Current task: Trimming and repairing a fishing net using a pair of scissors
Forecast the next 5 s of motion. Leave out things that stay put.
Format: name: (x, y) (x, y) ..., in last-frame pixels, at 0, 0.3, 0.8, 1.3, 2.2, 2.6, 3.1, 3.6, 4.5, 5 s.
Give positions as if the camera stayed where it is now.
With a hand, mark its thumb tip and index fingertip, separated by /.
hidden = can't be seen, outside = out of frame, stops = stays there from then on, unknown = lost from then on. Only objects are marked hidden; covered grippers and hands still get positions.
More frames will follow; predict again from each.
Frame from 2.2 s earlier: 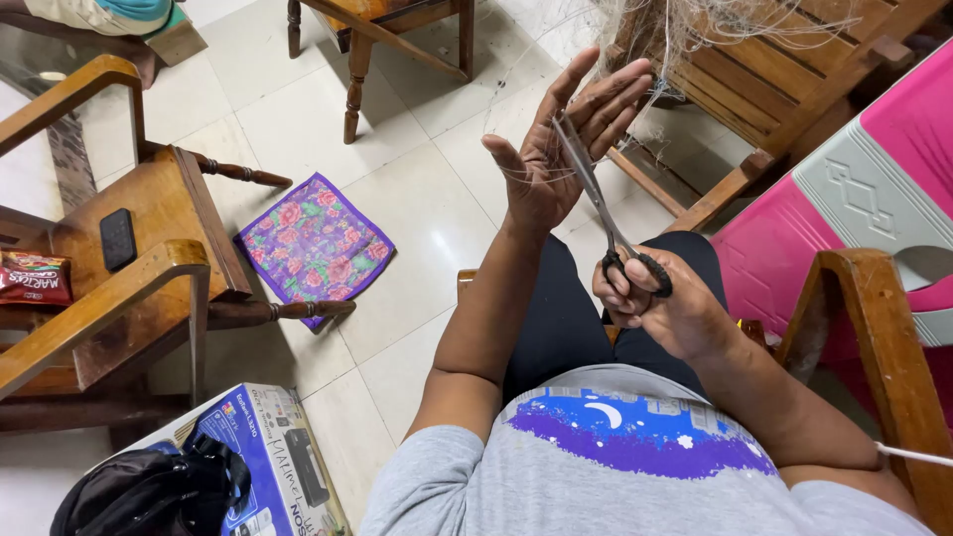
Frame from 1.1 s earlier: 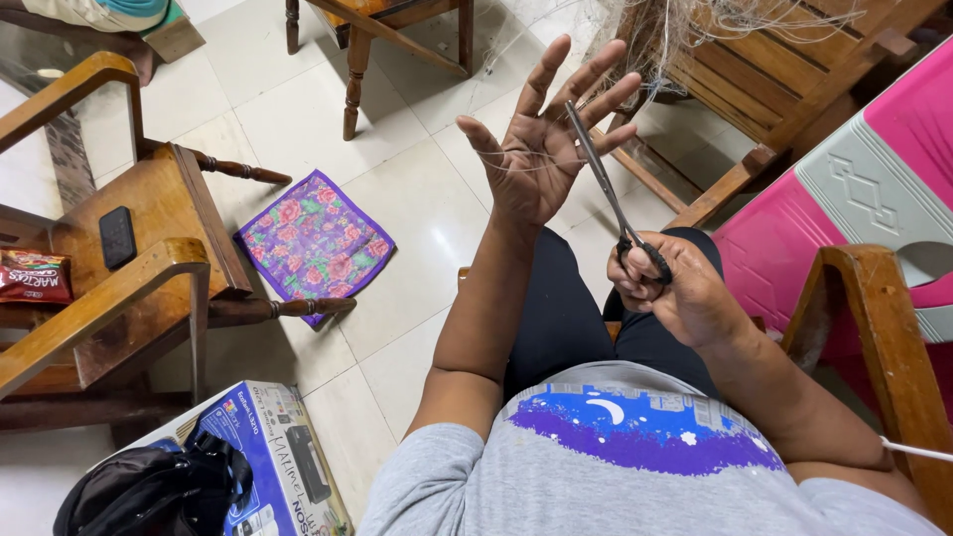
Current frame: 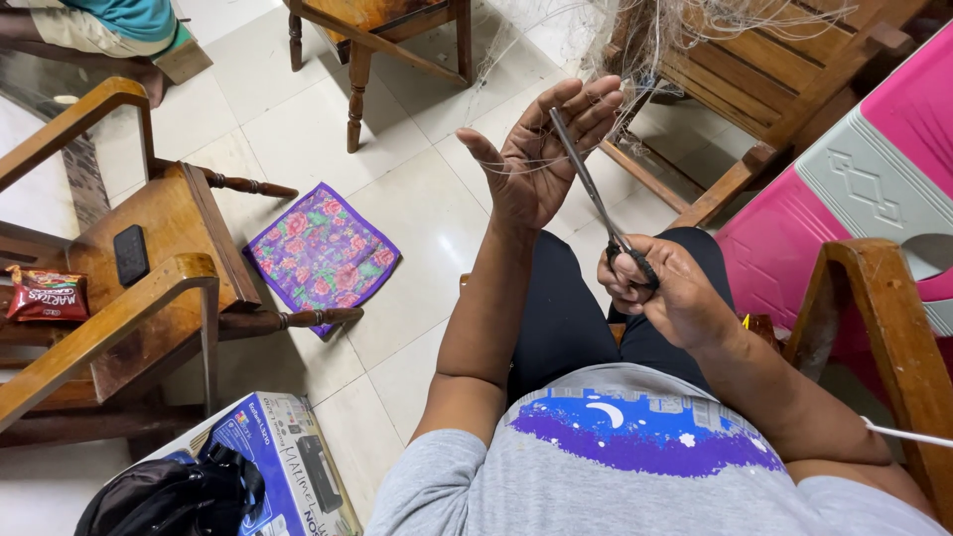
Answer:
black-handled metal scissors: (603, 211) (605, 213) (596, 209) (590, 201) (608, 201) (614, 226) (603, 229) (623, 220) (626, 217) (636, 207)
tangled clear fishing net: (673, 36) (669, 37) (671, 36) (672, 35) (665, 34) (655, 40) (655, 43) (665, 35) (679, 35) (677, 32)
left hand: (459, 136)/(577, 85) (460, 135)/(581, 83) (469, 138)/(588, 88) (472, 139)/(596, 91) (467, 138)/(594, 89) (472, 134)/(587, 82) (475, 135)/(590, 81) (487, 135)/(596, 82) (510, 146)/(613, 99) (484, 138)/(567, 112)
right hand: (623, 262)/(633, 283) (631, 267)/(630, 289) (626, 254)/(636, 280) (639, 238)/(626, 274) (631, 255)/(653, 272) (639, 277)/(649, 302) (630, 275)/(636, 303) (646, 273)/(645, 299) (645, 255)/(642, 288) (651, 254)/(646, 284)

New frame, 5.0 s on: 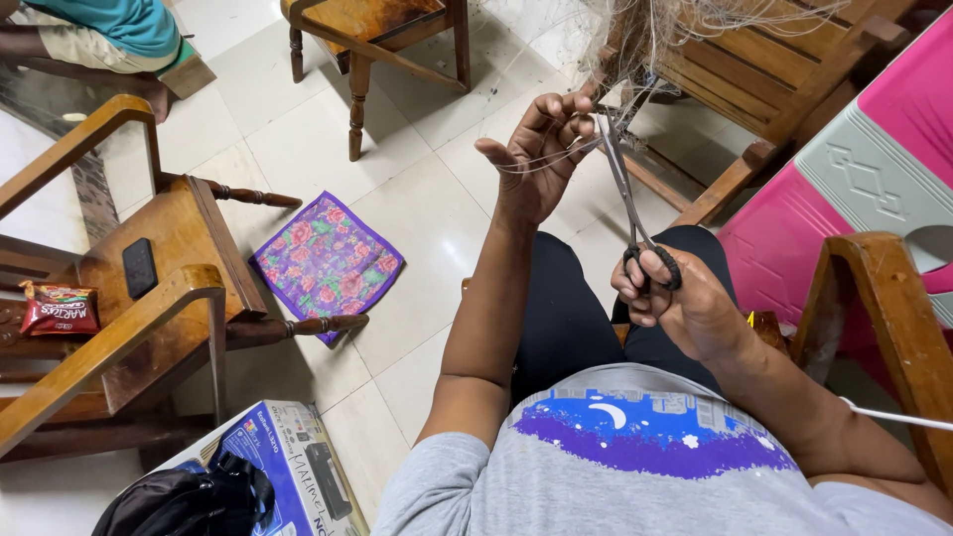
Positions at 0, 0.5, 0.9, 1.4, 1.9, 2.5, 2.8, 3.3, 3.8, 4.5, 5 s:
black-handled metal scissors: (630, 210) (627, 211) (629, 210) (629, 212) (636, 238) (622, 229) (621, 226) (618, 220) (618, 220) (655, 203) (729, 153)
left hand: (478, 146)/(559, 118) (476, 145)/(553, 115) (472, 143)/(547, 118) (473, 142)/(550, 119) (475, 140)/(564, 115) (486, 144)/(572, 122) (491, 145)/(574, 123) (497, 148)/(574, 126) (492, 148)/(568, 129) (465, 140)/(552, 116) (451, 124)/(533, 125)
right hand: (646, 256)/(643, 286) (644, 256)/(643, 285) (645, 255)/(644, 283) (647, 258)/(645, 286) (663, 289)/(653, 312) (643, 270)/(637, 299) (659, 266)/(646, 296) (648, 257)/(642, 294) (645, 257)/(648, 292) (652, 258)/(643, 278) (672, 182)/(665, 203)

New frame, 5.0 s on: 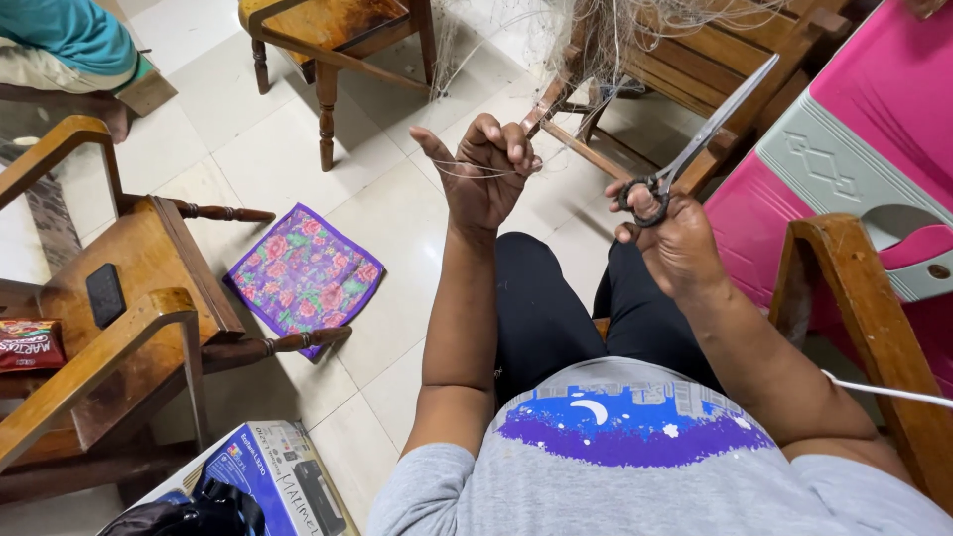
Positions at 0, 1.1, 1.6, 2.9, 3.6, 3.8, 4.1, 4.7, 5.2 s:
black-handled metal scissors: (689, 152) (641, 185) (646, 194) (608, 229) (596, 241) (609, 247) (593, 239) (571, 232) (558, 227)
tangled clear fishing net: (622, 33) (619, 104) (637, 127) (623, 128) (578, 126) stops
left hand: (414, 135)/(497, 132) (547, 191)/(568, 203) (546, 220)/(560, 228) (568, 221)/(567, 221) (518, 212)/(514, 218) (507, 214)/(503, 220) (514, 215)/(511, 221) (520, 218)/(515, 220) (522, 219)/(515, 222)
right hand: (637, 182)/(632, 203) (600, 209)/(615, 194) (589, 226)/(597, 207) (585, 260)/(600, 249) (619, 267)/(626, 269) (638, 274)/(645, 272) (622, 266)/(634, 269) (588, 255)/(607, 256) (577, 248)/(600, 250)

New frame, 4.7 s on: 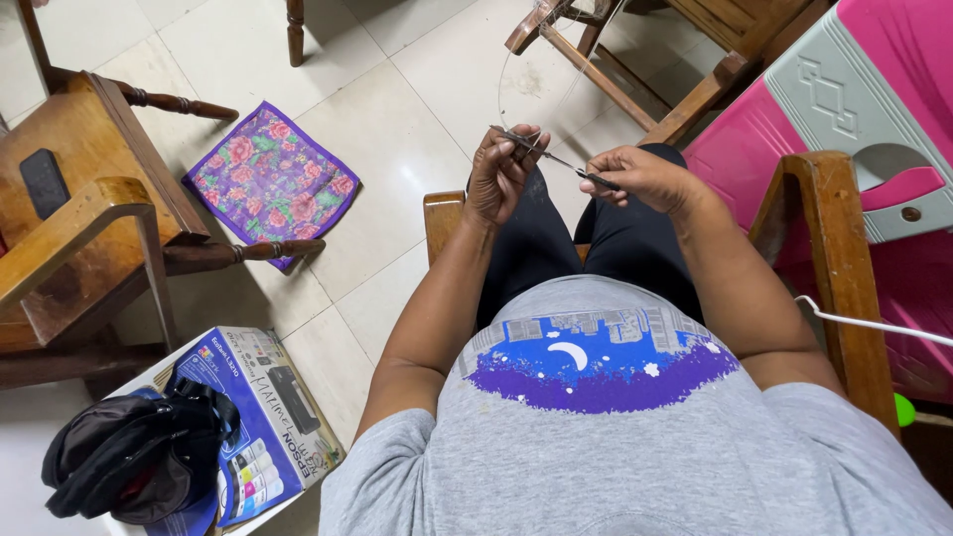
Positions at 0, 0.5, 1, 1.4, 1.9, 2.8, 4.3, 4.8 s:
black-handled metal scissors: (566, 164) (553, 156) (549, 156) (542, 158) (536, 156) (581, 208) (649, 132) (662, 129)
tangled clear fishing net: (587, 36) (589, 33) (595, 33) (599, 36) (610, 18) (604, 25) (640, 37) (647, 34)
left hand: (512, 143)/(506, 145) (514, 145)/(507, 147) (513, 143)/(506, 148) (516, 144)/(512, 142) (515, 144)/(511, 139) (500, 143)/(497, 148) (568, 151)/(566, 150) (474, 125)/(507, 119)
right hand: (581, 190)/(601, 193) (570, 181)/(595, 186) (567, 182)/(598, 185) (557, 178)/(578, 189) (550, 178)/(567, 192) (601, 236)/(601, 215) (573, 138)/(610, 123) (587, 135)/(621, 124)

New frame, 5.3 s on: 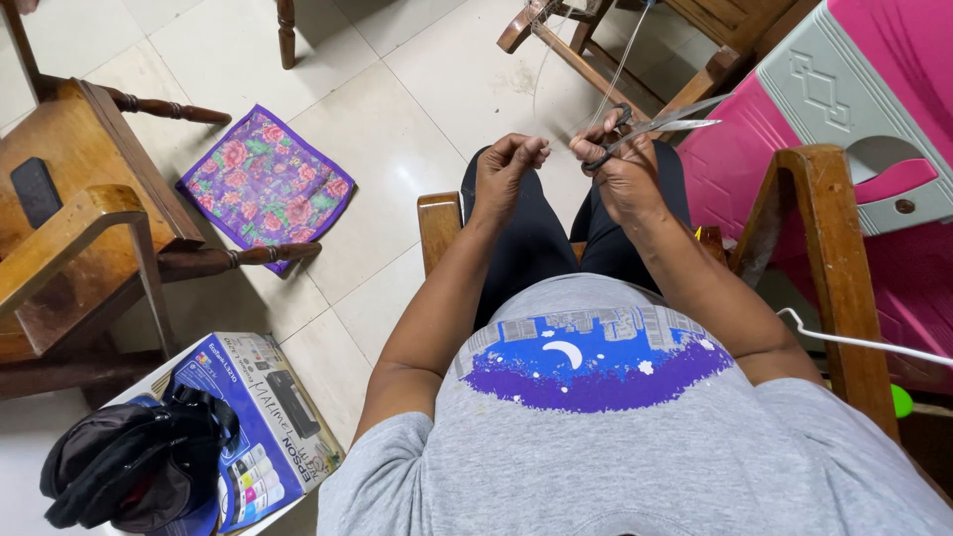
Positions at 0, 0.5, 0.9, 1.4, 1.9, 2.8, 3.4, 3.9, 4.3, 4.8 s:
black-handled metal scissors: (651, 125) (659, 121) (658, 132) (695, 174) (691, 224) hidden hidden hidden hidden hidden
tangled clear fishing net: (634, 33) (643, 29) (646, 26) (620, 45) (610, 55) (586, 89) (628, 23) outside outside outside
left hand: (538, 139)/(544, 139) (499, 126)/(504, 104) (529, 141)/(544, 143) (526, 144)/(541, 150) (523, 141)/(540, 145) (514, 135)/(533, 138) (521, 141)/(538, 144) (506, 141)/(523, 145) (533, 40)/(492, 20) (744, 32)/(745, 16)
right hand: (574, 139)/(607, 124) (578, 135)/(612, 121) (579, 150)/(612, 136) (691, 206)/(703, 202) (688, 256)/(700, 253) (685, 275)/(696, 276) (670, 218)/(672, 217) outside (772, 106)/(772, 107) (816, 105)/(797, 110)

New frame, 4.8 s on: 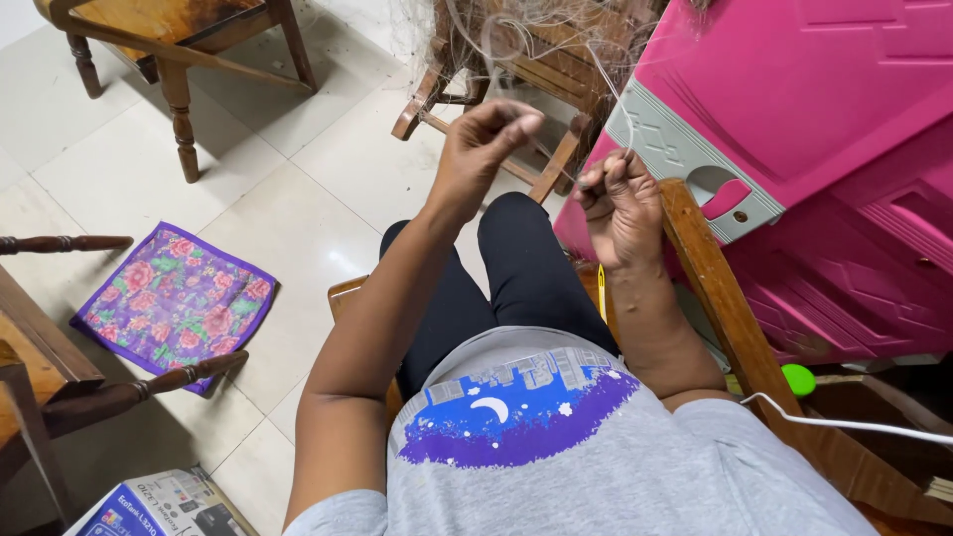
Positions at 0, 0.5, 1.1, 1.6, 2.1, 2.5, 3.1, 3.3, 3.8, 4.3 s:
tangled clear fishing net: (536, 42) (540, 31) (501, 30) (525, 31) (516, 44) (512, 45) (519, 50) (527, 41) (531, 31) (532, 27)
left hand: (540, 123)/(540, 110) (420, 105)/(428, 105) (507, 148)/(510, 145) (472, 123)/(479, 121) (516, 149)/(520, 145) (512, 145)/(518, 140) (561, 163)/(541, 111) (551, 151)/(537, 106) (542, 156)/(540, 101) (543, 128)/(545, 117)
right hand: (618, 163)/(608, 168) (686, 118)/(668, 124) (533, 143)/(527, 143) (650, 113)/(632, 117) (587, 126)/(545, 119) (565, 144)/(562, 144) (568, 143)/(574, 148) (576, 142)/(580, 149) (604, 138)/(601, 135) (601, 143)/(600, 143)

